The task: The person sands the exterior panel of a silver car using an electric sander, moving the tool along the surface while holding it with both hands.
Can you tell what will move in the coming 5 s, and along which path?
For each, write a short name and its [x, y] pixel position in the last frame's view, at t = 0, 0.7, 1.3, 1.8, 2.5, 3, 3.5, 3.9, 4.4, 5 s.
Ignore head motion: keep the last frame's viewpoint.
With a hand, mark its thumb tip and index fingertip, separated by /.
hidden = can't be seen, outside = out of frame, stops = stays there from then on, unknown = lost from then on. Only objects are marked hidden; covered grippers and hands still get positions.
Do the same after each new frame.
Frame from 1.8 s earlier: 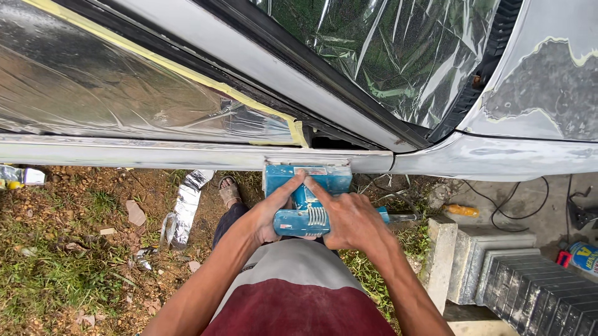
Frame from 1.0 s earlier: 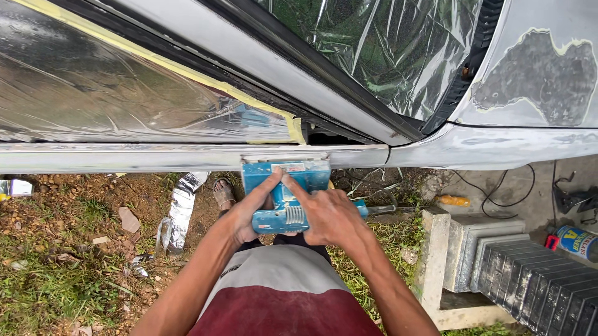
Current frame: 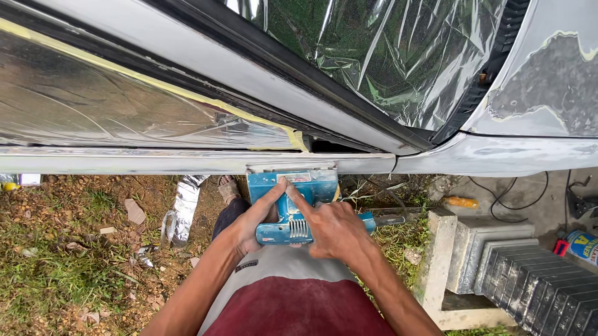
blue electric sander: [294, 205] [261, 211] [344, 204] [299, 207] [314, 205] [304, 201] [325, 200] [370, 198] [314, 209] [257, 214]
left hand: [293, 171]/[304, 196] [267, 183]/[270, 198] [367, 200]/[353, 201] [321, 237]/[319, 224] [333, 242]/[335, 228] [336, 247]/[327, 228] [347, 242]/[343, 224] [389, 237]/[384, 220] [327, 245]/[326, 233] [269, 243]/[269, 238]
right hand: [321, 241]/[290, 185] [286, 244]/[259, 191] [344, 243]/[367, 194] [274, 238]/[307, 202] [285, 230]/[302, 215] [264, 219]/[280, 203] [291, 220]/[309, 203] [332, 215]/[349, 197] [289, 234]/[317, 210] [240, 248]/[266, 223]

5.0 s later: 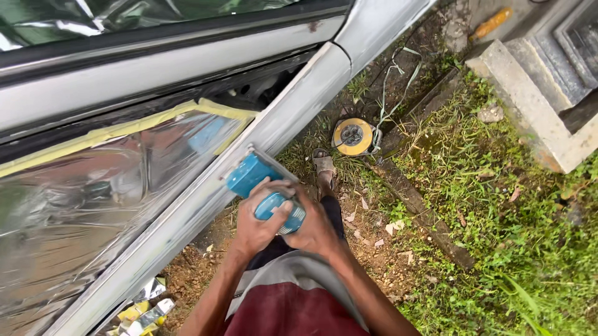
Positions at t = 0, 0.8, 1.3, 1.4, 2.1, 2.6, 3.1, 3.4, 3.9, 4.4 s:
blue electric sander: [266, 189] [280, 175] [272, 180] [270, 177] [274, 175] [277, 181] [285, 161] [292, 158] [269, 178] [297, 151]
left hand: [293, 201]/[292, 197] [307, 178]/[309, 175] [297, 183]/[298, 182] [297, 182]/[298, 181] [302, 178]/[301, 173] [308, 185]/[305, 182] [319, 165]/[315, 164] [322, 164]/[316, 166] [299, 183]/[298, 179] [330, 154]/[326, 153]
right hand: [282, 226]/[283, 190] [293, 215]/[300, 174] [284, 221]/[293, 176] [285, 221]/[292, 177] [286, 213]/[295, 168] [288, 218]/[295, 175] [298, 207]/[307, 161] [298, 204]/[311, 171] [287, 217]/[294, 178] [305, 193]/[317, 157]

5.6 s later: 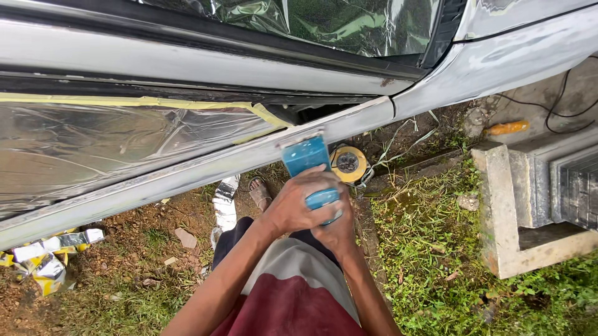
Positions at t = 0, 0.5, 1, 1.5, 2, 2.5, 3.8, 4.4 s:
blue electric sander: [312, 175] [280, 188] [237, 207] [271, 199] [338, 171] [307, 180] [226, 211] [274, 190]
left hand: [343, 208]/[341, 194] [262, 192]/[275, 197] [225, 194]/[239, 203] [267, 179]/[276, 189] [338, 154]/[343, 165] [307, 156]/[315, 167] [220, 188]/[234, 195] [277, 163]/[284, 176]
right hand: [306, 223]/[320, 178] [316, 217]/[279, 170] [269, 224]/[229, 192] [308, 217]/[266, 180] [381, 196]/[336, 153] [345, 205]/[303, 157] [262, 230]/[219, 187] [316, 215]/[270, 165]

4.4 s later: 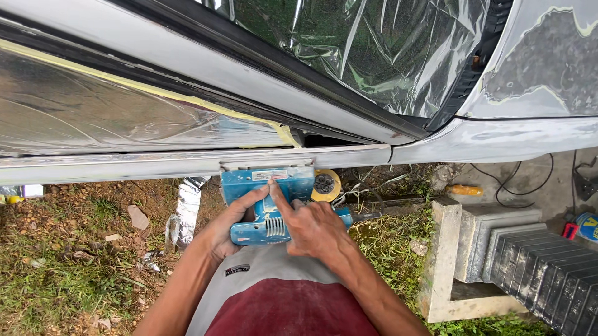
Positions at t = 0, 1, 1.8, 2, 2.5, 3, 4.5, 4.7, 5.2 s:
blue electric sander: [269, 203] [249, 206] [251, 205] [273, 202] [324, 199] [268, 205] [292, 200] [325, 197] [339, 196]
left hand: [281, 180]/[280, 191] [258, 182]/[262, 192] [264, 184]/[264, 199] [288, 182]/[283, 198] [332, 182]/[331, 194] [276, 177]/[276, 198] [302, 175]/[300, 188] [334, 174]/[330, 185] [349, 179]/[343, 187]
right hand: [302, 237]/[271, 179] [281, 238]/[248, 185] [276, 236]/[252, 186] [297, 233]/[275, 184] [352, 230]/[326, 180] [301, 236]/[271, 184] [325, 233]/[295, 179] [359, 230]/[330, 179] [372, 228]/[343, 182]

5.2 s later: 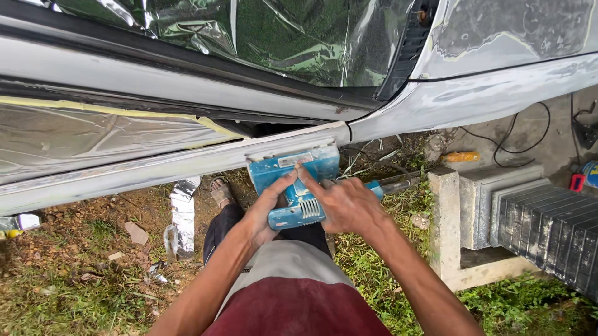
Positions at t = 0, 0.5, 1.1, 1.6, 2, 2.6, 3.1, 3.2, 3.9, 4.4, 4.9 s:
blue electric sander: [297, 185] [300, 185] [278, 188] [223, 204] [167, 218] [193, 211] [247, 196] [261, 192] [258, 192] [196, 206] [173, 214]
left hand: [303, 166]/[304, 175] [302, 167]/[306, 172] [282, 165]/[288, 174] [223, 180]/[233, 188] [161, 198]/[178, 202] [189, 189]/[205, 194] [249, 172]/[255, 183] [264, 168]/[269, 179] [260, 169]/[268, 179] [196, 184]/[208, 190] [164, 192]/[183, 200]
right hand: [335, 213]/[298, 170] [336, 212]/[301, 163] [315, 217]/[279, 170] [260, 231]/[220, 183] [201, 249]/[161, 199] [232, 239]/[191, 191] [285, 224]/[246, 170] [297, 222]/[260, 169] [292, 222]/[258, 170] [233, 235]/[193, 184] [206, 239]/[167, 195]

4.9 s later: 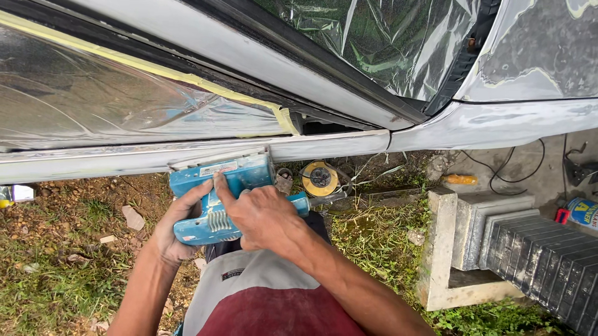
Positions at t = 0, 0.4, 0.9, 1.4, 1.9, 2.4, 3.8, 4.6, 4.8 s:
blue electric sander: [221, 199] [258, 192] [323, 188] [293, 193] [163, 195] [18, 215] [102, 207] outside outside
left hand: [215, 176]/[227, 187] [257, 169]/[265, 182] [329, 170]/[324, 181] [304, 202]/[288, 197] [173, 217]/[155, 219] outside/[12, 209] [97, 206]/[116, 204] outside outside
right hand: [254, 227]/[220, 179] [293, 223]/[257, 170] [347, 223]/[329, 169] [293, 232]/[315, 185] [191, 235]/[189, 183] [56, 250]/[4, 193] [136, 244]/[104, 186] outside outside

